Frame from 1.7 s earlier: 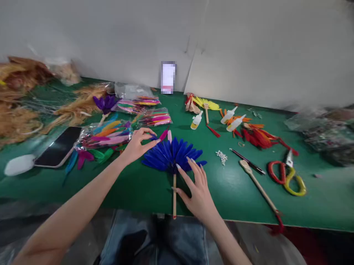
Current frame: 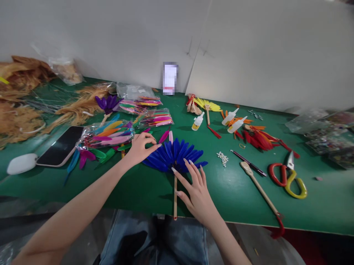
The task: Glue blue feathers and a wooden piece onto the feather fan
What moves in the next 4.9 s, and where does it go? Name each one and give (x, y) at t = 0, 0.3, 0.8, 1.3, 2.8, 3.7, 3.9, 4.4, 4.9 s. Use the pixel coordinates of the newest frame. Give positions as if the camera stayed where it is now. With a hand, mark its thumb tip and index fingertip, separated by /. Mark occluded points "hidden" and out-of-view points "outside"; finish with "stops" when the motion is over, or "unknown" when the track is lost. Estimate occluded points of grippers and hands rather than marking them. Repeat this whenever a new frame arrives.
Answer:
left hand: (159, 146)/(155, 148) (159, 145)/(155, 149) (150, 136)/(150, 136) (161, 145)/(158, 147) (159, 138)/(158, 143) (173, 224)/(172, 240) (177, 215)/(179, 233) (180, 205)/(181, 178) (182, 200)/(183, 172)

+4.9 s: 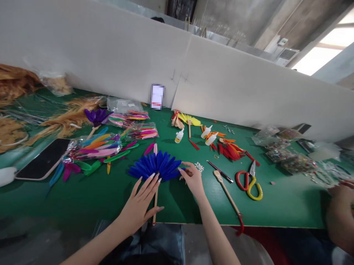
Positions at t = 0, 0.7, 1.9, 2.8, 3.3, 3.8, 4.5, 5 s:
left hand: (161, 207)/(163, 182) (163, 205)/(164, 179) (154, 197)/(155, 174) (138, 162)/(135, 150) (139, 163)/(135, 149) (131, 164)/(129, 150) (127, 166)/(128, 155) (128, 167)/(130, 155)
right hand: (179, 168)/(181, 164) (178, 159)/(180, 155) (182, 163)/(183, 158) (154, 204)/(153, 182) (150, 207)/(152, 182) (152, 208)/(152, 183) (150, 211)/(152, 183) (149, 214)/(151, 184)

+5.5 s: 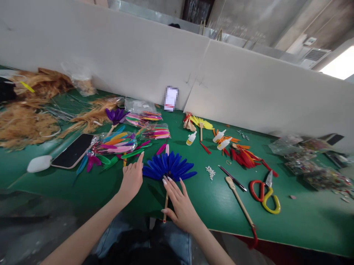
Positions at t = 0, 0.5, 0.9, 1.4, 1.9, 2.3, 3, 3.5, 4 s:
left hand: (140, 166)/(143, 154) (141, 164)/(142, 153) (167, 198)/(170, 176) (173, 208)/(175, 180) stops
right hand: (160, 212)/(163, 183) (161, 212)/(163, 183) (187, 200)/(192, 179) (194, 173)/(205, 163) (193, 169)/(201, 159) (190, 163)/(196, 154) (190, 160)/(194, 154) (192, 160)/(192, 157) (194, 162)/(194, 159)

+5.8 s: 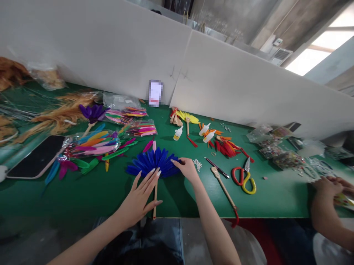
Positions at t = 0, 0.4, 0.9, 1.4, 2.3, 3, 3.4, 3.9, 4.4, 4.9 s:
right hand: (172, 160)/(174, 166) (172, 162)/(172, 160) (172, 163)/(171, 158) (172, 163)/(171, 158) (173, 162)/(172, 157) (173, 162)/(172, 157) (182, 162)/(182, 156) (179, 168)/(180, 161) (178, 166)/(180, 159) (178, 165)/(179, 159)

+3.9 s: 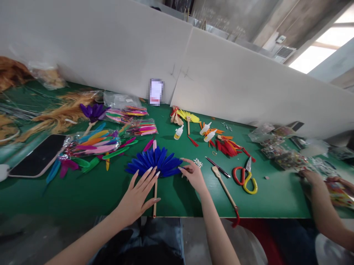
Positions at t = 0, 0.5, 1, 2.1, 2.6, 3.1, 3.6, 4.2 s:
left hand: (159, 198)/(161, 175) (160, 200)/(162, 176) (159, 201)/(161, 176) (161, 204)/(163, 178) (161, 204)/(163, 178) (146, 188)/(147, 168) (105, 178)/(102, 172) (111, 169)/(138, 162)
right hand: (179, 168)/(181, 160) (178, 165)/(180, 158) (178, 164)/(180, 158) (165, 149)/(167, 152) (167, 150)/(168, 153) (180, 146)/(179, 147) (180, 191)/(177, 195) (162, 182)/(159, 191)

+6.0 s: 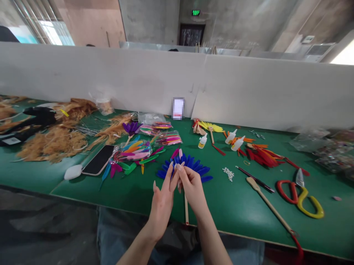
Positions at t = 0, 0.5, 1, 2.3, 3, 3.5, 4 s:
left hand: (166, 184)/(179, 167) (149, 174)/(178, 167) (143, 175)/(168, 162) (149, 178)/(170, 165) (153, 180)/(175, 168) (154, 182)/(172, 170) (154, 183)/(173, 171)
right hand: (179, 165)/(180, 182) (185, 179)/(183, 188) (189, 186)/(192, 204) (187, 183)/(186, 196) (183, 177)/(186, 193) (183, 183)/(183, 195) (185, 183)/(186, 195)

